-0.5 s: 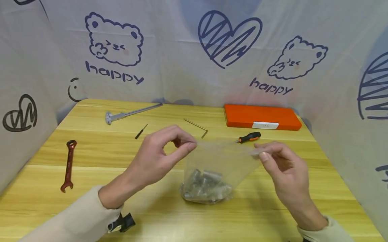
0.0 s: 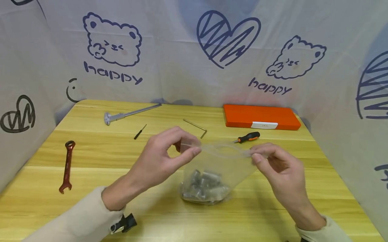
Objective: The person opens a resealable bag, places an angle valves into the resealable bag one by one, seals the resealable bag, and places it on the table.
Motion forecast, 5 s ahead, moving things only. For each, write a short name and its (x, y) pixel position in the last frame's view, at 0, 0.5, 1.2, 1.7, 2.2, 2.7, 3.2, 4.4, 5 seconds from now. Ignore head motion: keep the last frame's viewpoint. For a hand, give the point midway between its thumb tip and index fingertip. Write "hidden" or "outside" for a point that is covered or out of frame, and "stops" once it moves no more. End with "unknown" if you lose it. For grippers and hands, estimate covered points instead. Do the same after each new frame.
left hand: (196, 148) (195, 147) (194, 148) (195, 149) (195, 151) (194, 148) (202, 150) (212, 152) (211, 151)
right hand: (250, 155) (231, 138) (203, 147) (202, 148) (208, 150) (232, 153) (227, 152) stops

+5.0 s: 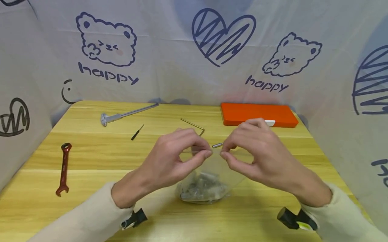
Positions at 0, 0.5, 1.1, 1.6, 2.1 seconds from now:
clear resealable bag of metal angle valves: (206, 177) (208, 175) (213, 177) (184, 188) (180, 183)
left hand: (208, 151) (201, 149) (199, 154) (171, 158) (161, 153)
right hand: (221, 152) (246, 154) (259, 154) (224, 152) (195, 152)

